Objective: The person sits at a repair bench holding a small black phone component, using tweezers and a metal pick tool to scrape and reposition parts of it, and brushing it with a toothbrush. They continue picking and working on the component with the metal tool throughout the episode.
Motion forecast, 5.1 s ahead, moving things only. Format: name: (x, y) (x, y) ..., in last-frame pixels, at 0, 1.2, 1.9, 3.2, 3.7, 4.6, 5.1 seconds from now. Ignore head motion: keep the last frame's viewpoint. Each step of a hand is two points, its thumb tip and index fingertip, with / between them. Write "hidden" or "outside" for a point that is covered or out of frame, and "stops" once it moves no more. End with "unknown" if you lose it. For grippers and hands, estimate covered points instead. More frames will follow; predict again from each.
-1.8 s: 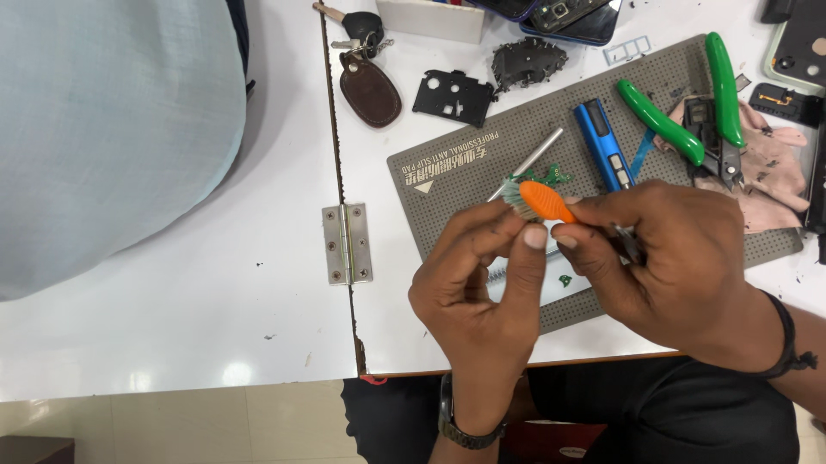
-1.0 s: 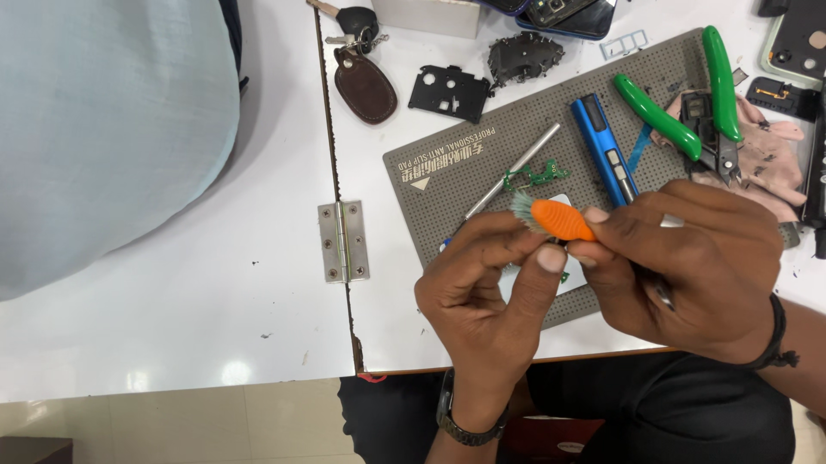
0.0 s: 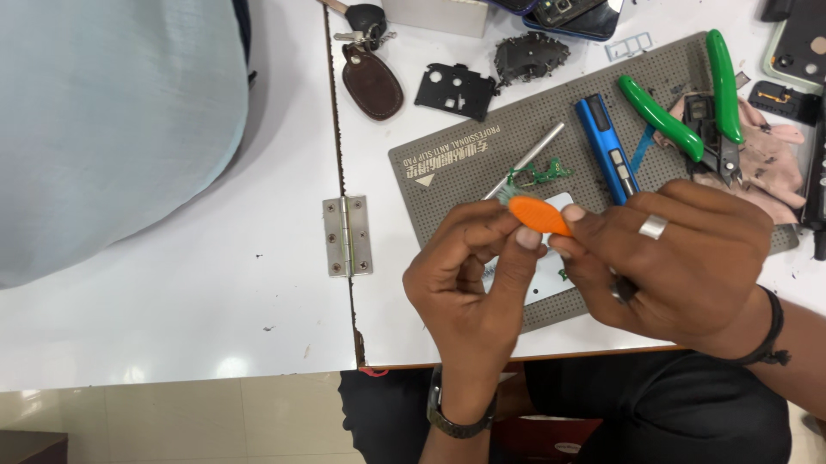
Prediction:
orange and blue toothbrush: (552, 220) (676, 35) (626, 125) stops
black tweezers: (623, 286) (721, 55) (755, 61) (704, 206) (701, 215) (703, 258) (653, 164)
small black phone component: hidden (538, 241) (544, 233) (550, 235) (555, 238) (569, 248) (480, 236)
left hand: (533, 233)/(526, 218) (538, 247)/(531, 228) (541, 240)/(537, 224) (537, 240)/(543, 227) (544, 243)/(546, 233) (578, 248)/(562, 235) (491, 240)/(484, 229)
right hand: (564, 246)/(581, 224) (679, 72)/(708, 55) (726, 73)/(700, 98) (795, 171)/(731, 147) (787, 192)/(725, 177) (741, 262)/(713, 233) (675, 166)/(626, 148)

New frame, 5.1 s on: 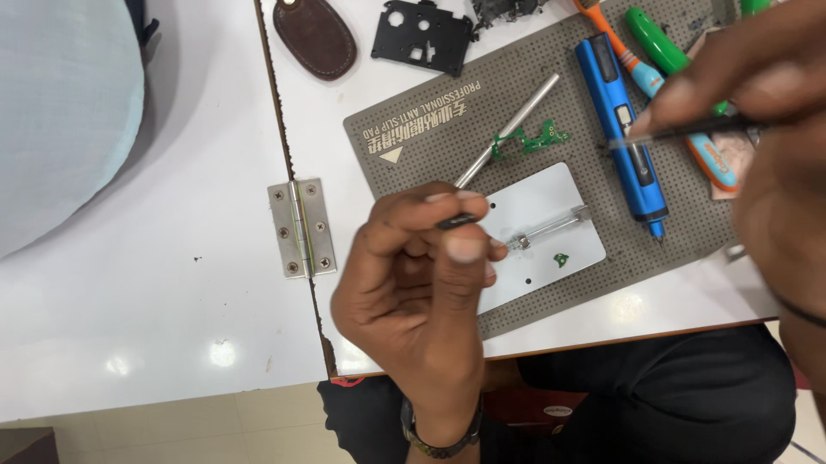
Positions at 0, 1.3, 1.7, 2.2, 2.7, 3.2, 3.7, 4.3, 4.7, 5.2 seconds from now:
black tweezers: (710, 126) (580, 83) stops
silver metal craft knife: (498, 139) (540, 135) (691, 97) (751, 253) (772, 294) (769, 291) (777, 291) (776, 291) (810, 252) outside
small black phone component: (457, 222) (524, 207) (527, 214) (552, 226) (566, 235) (562, 225) (561, 222) (557, 218) (555, 217) (566, 223)
left hand: (471, 228)/(462, 212) (546, 215)/(524, 204) (542, 226)/(525, 213) (559, 236)/(545, 212) (575, 242)/(555, 215) (575, 230)/(554, 197) (575, 228)/(556, 194) (570, 226)/(551, 193) (566, 225)/(554, 197) (577, 229)/(560, 200)
right hand: (731, 126)/(652, 100) (575, 122)/(583, 106) (702, 105)/(694, 106) (644, 270)/(666, 245) (686, 284)/(685, 243) (655, 256)/(641, 223) (649, 256)/(635, 224) (641, 249)/(640, 224) (647, 225)/(639, 208) (706, 256)/(699, 220)

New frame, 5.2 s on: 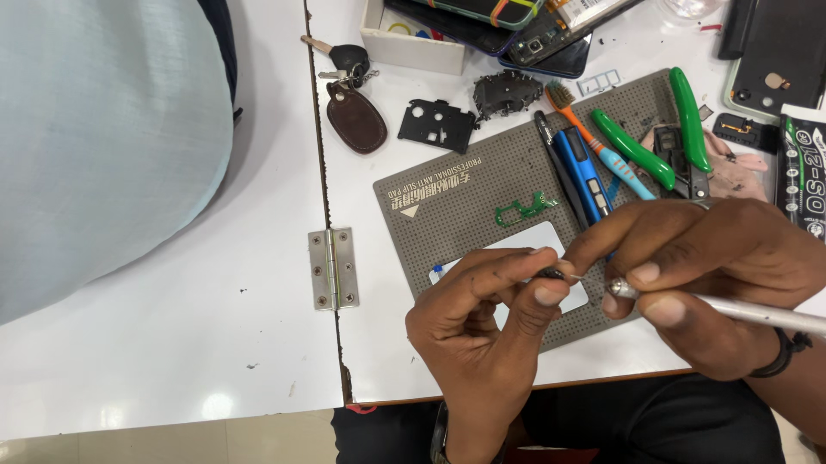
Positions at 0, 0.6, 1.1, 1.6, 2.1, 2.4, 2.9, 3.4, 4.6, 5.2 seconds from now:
silver metal craft knife: (736, 309) (712, 329) (709, 335) (704, 338) (703, 346) (709, 346) stops
small black phone component: (550, 273) (555, 279) (556, 282) (556, 281) (559, 289) (563, 289) (561, 295) (554, 300) (553, 314) (552, 322)
left hand: (558, 278)/(544, 255) (563, 287)/(551, 261) (563, 289)/(550, 265) (564, 290)/(549, 263) (561, 297)/(555, 276) (562, 299)/(555, 278) (567, 300)/(559, 279) (555, 307)/(553, 282) (553, 317)/(550, 294) (550, 323)/(552, 303)
right hand: (656, 300)/(649, 272) (597, 310)/(608, 271) (600, 316)/(607, 279) (595, 315)/(598, 284) (587, 330)/(567, 292) (598, 320)/(600, 288) (588, 316)/(605, 290) (585, 320)/(601, 297) (582, 333)/(597, 311) (589, 338)/(602, 317)

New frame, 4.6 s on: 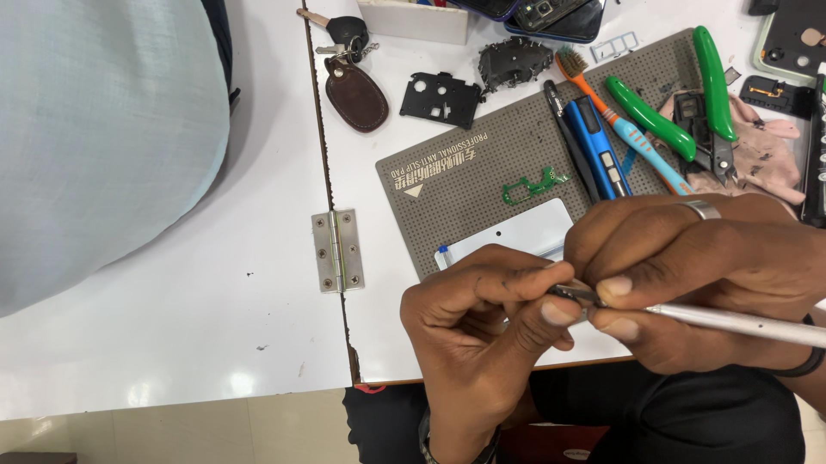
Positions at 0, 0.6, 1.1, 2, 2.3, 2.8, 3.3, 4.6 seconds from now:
silver metal craft knife: (725, 321) (730, 326) (729, 339) (736, 328) (743, 286) (682, 194) hidden (766, 320)
small black phone component: (563, 291) (562, 300) (564, 298) (574, 291) (616, 248) hidden hidden (602, 283)
left hand: (563, 295)/(560, 271) (560, 301)/(561, 280) (569, 301)/(562, 279) (578, 290)/(565, 273) (599, 254)/(588, 239) (618, 212)/(636, 189) (622, 247)/(632, 228) (604, 282)/(597, 273)
right hand: (593, 310)/(609, 288) (600, 316)/(615, 293) (593, 310)/(615, 285) (605, 310)/(612, 280) (677, 271)/(671, 252) (707, 220)/(700, 200) (723, 217)/(737, 170) (681, 310)/(652, 283)

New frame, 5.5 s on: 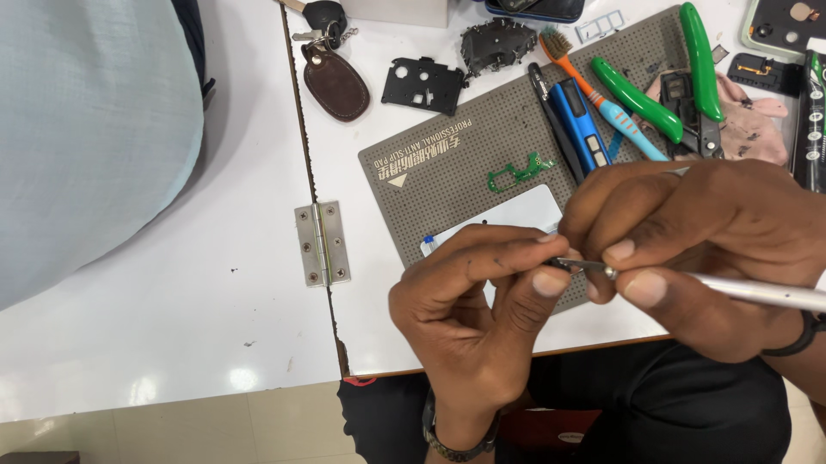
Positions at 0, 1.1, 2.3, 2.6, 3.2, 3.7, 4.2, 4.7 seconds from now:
silver metal craft knife: (742, 289) (749, 289) (752, 324) (755, 323) (769, 325) (774, 314) (782, 326) (772, 334)
small black phone component: (559, 264) (571, 297) (575, 282) (581, 282) (597, 284) (590, 288) (615, 294) (603, 296)
left hand: (559, 264)/(553, 252) (562, 289)/(568, 279) (572, 292)/(577, 270) (581, 291)/(582, 268) (603, 295)/(611, 285) (609, 290)/(608, 278) (617, 298)/(633, 286) (613, 295)/(616, 296)
right hand: (625, 273)/(624, 243) (645, 294)/(629, 273) (644, 312)/(616, 281) (650, 311)/(622, 288) (674, 309)/(645, 291) (679, 309)/(651, 294) (702, 325)/(674, 292) (658, 311)/(634, 301)

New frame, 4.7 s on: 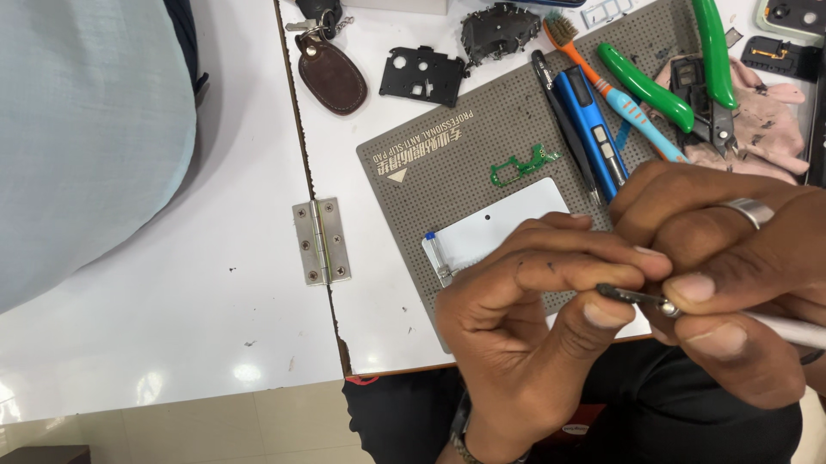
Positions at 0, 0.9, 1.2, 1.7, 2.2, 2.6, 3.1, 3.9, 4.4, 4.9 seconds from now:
silver metal craft knife: (787, 330) (783, 321) (771, 332) (727, 367) (620, 325) (618, 328) (619, 326) (776, 317) (816, 297) (825, 305)
small black phone component: (612, 293) (604, 282) (600, 295) (592, 289) (592, 319) (590, 321) (583, 312) (613, 287) (640, 283) (641, 295)
left hand: (622, 293)/(625, 293) (626, 279)/(611, 281) (622, 296)/(613, 298) (607, 293)/(600, 291) (603, 307)/(593, 304) (609, 295)/(584, 311) (590, 298)/(579, 297) (619, 289)/(615, 276) (654, 291)/(638, 286) (655, 297)/(645, 296)
right hand: (667, 306)/(642, 296) (669, 302)/(632, 284) (653, 333)/(628, 299) (614, 339)/(593, 325) (610, 363)/(612, 343) (588, 348)/(602, 341) (616, 311)/(610, 334) (695, 300)/(646, 290) (795, 335)/(738, 290) (781, 352)/(730, 297)

